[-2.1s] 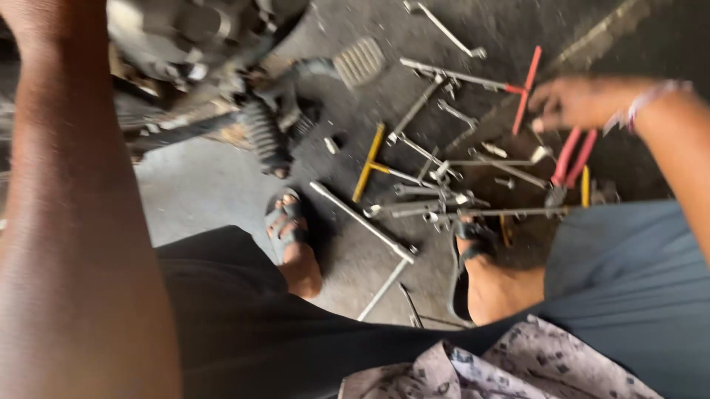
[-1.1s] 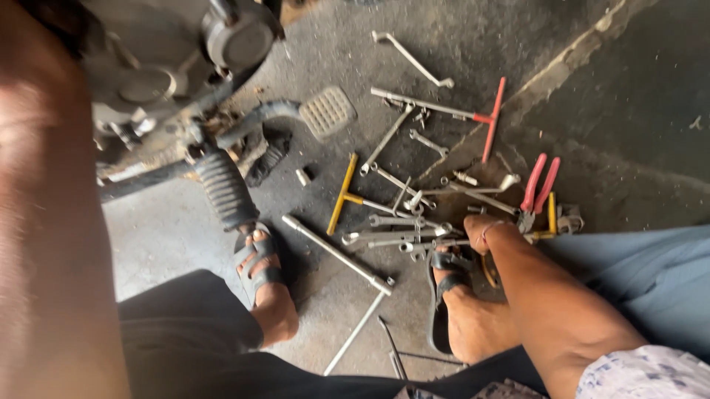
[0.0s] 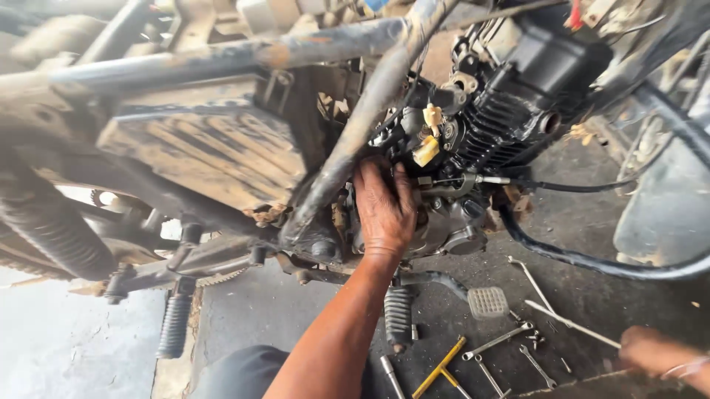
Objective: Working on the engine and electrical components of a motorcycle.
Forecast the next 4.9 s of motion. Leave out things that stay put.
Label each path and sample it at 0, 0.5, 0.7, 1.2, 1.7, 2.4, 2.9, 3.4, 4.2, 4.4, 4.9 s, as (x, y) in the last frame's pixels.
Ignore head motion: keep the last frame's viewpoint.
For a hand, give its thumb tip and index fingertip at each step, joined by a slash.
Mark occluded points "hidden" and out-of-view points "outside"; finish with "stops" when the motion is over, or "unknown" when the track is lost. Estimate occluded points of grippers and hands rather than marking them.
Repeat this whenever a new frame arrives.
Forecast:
red T-handle socket wrench: (593, 335) (528, 365) outside (319, 338) (319, 331) (408, 307) (391, 346) (418, 316) (422, 319) (423, 321) (422, 347)
left hand: (401, 169)/(383, 160) (392, 165)/(395, 170) (387, 166)/(396, 172) (388, 167)/(394, 175) (411, 196)/(405, 200) (446, 246)/(448, 248) (461, 267)/(456, 259) (439, 240)/(447, 239) (435, 231)/(441, 231) (432, 228)/(436, 224) (435, 222)/(439, 219)

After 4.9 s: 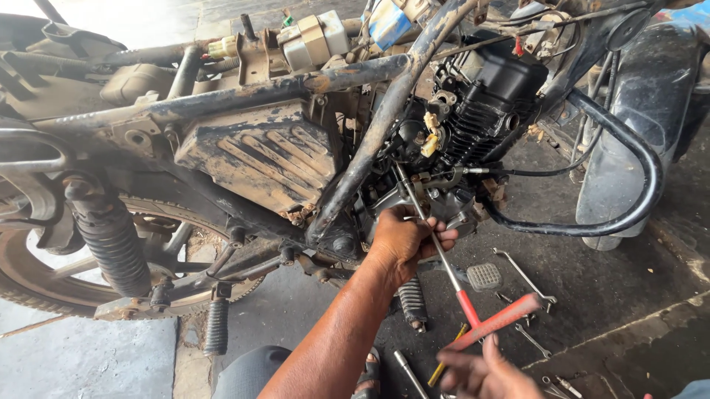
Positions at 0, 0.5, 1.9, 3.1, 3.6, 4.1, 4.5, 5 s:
red T-handle socket wrench: (446, 264) (441, 267) (477, 303) (507, 332) (501, 339) (495, 346) (500, 338) (495, 344)
left hand: (431, 217)/(433, 216) (421, 212)/(412, 199) (400, 193)/(404, 194) (405, 182)/(399, 181) (410, 181)/(400, 169) (413, 189)/(395, 174) (397, 190)/(392, 176) (393, 187)/(390, 176)
right hand: (487, 331)/(446, 364) (468, 377)/(465, 374) (530, 388)/(538, 370) outside outside outside outside outside

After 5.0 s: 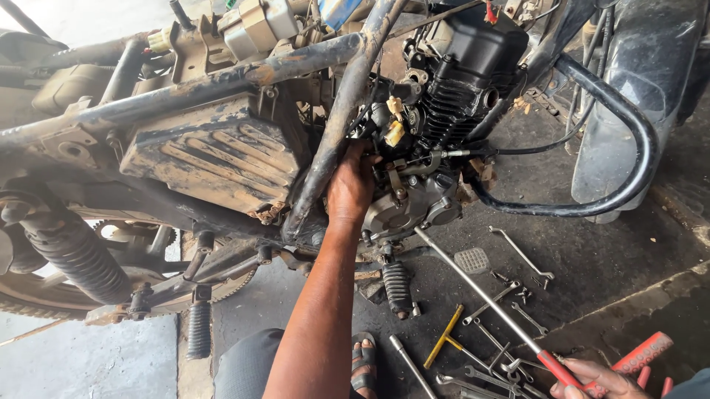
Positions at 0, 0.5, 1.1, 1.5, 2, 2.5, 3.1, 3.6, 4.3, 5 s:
red T-handle socket wrench: (496, 307) (483, 317) (478, 317) (487, 315) (489, 303) (483, 312) (492, 315) stops
left hand: (371, 156)/(367, 144) (373, 157)/(373, 148) (362, 151)/(362, 140) (366, 148)/(364, 143) (366, 153)/(367, 136) (381, 151)/(377, 135) (375, 155)/(378, 137) (368, 155)/(374, 135) (373, 152)/(371, 146) (372, 150)/(365, 128)
right hand: (572, 388)/(567, 360) (578, 390)/(576, 365) (577, 388)/(573, 360) (593, 392)/(587, 362) (598, 380)/(592, 352) (590, 388)/(586, 358) (592, 395)/(591, 364) (597, 388)/(596, 363) (591, 392)/(591, 367) (601, 391)/(631, 352)

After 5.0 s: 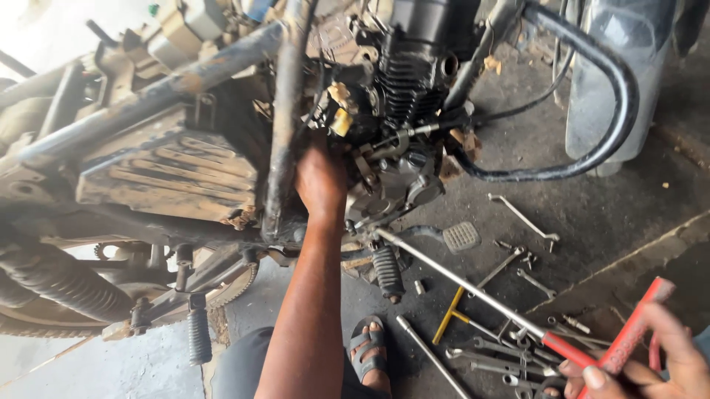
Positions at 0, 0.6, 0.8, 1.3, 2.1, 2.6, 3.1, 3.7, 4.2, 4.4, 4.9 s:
red T-handle socket wrench: (488, 298) (444, 245) (402, 251) (387, 251) (398, 248) (384, 251) (389, 248) (383, 255) (376, 256) (383, 249) (376, 243)
left hand: (336, 149)/(325, 127) (345, 185)/(357, 196) (370, 195)/(381, 209) (366, 190)/(378, 205) (391, 220)/(392, 206) (389, 205)/(381, 210) (390, 213)/(383, 209) (373, 200)/(376, 197) (374, 197)/(376, 194) (371, 193)/(372, 194) (363, 197)/(371, 190)
right hand: (600, 369)/(630, 325) (520, 336)/(524, 323) (457, 329)/(460, 314) (414, 329)/(418, 316) (445, 335)/(456, 328) (440, 359)/(448, 353) (447, 350)/(458, 347) (439, 380)/(464, 389) (417, 366)/(430, 361) (423, 383)/(439, 388) (372, 300)/(397, 257)

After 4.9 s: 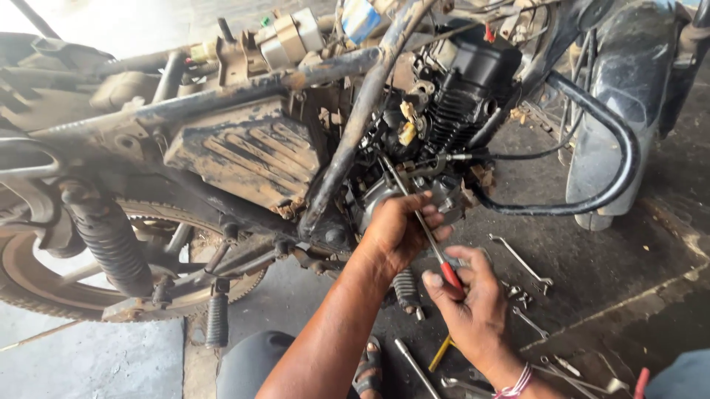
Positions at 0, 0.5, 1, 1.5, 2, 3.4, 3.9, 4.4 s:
red T-handle socket wrench: (430, 237) (433, 244) (432, 243) (433, 234) (429, 233) hidden (438, 333) (438, 333)
left hand: (424, 196)/(429, 193) (432, 210)/(423, 202) (429, 218)/(423, 201) (441, 244)/(444, 239) (449, 253)/(430, 238) (429, 151)/(420, 125) (420, 137)/(413, 135) (408, 150)/(394, 139)
right hand: (424, 284)/(446, 253) (440, 286)/(452, 260) (454, 296)/(440, 248) (425, 295)/(442, 239) (420, 293)/(444, 253) unknown

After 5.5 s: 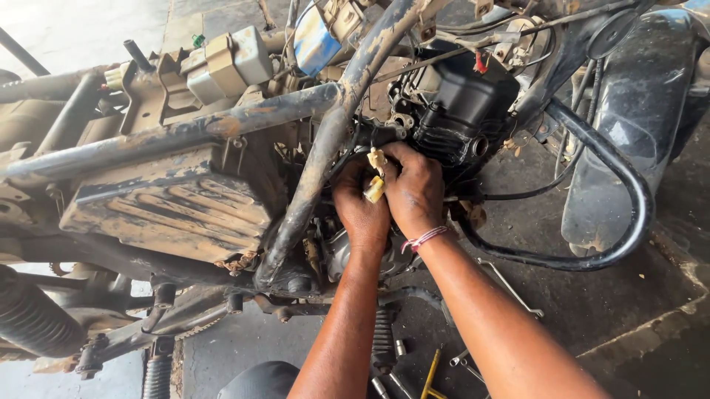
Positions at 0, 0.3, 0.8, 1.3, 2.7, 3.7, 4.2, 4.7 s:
left hand: (383, 166)/(377, 162) (384, 169)/(375, 158) (370, 179)/(375, 160) (373, 177)/(376, 160) (374, 183)/(374, 163) (382, 166)/(376, 162) stops
right hand: (379, 158)/(381, 152) (386, 159)/(381, 153) (385, 159)/(382, 153) (383, 160)/(382, 157) (427, 220)/(425, 209) (470, 304)/(469, 292) (465, 308)/(465, 297) (466, 296)/(465, 285)

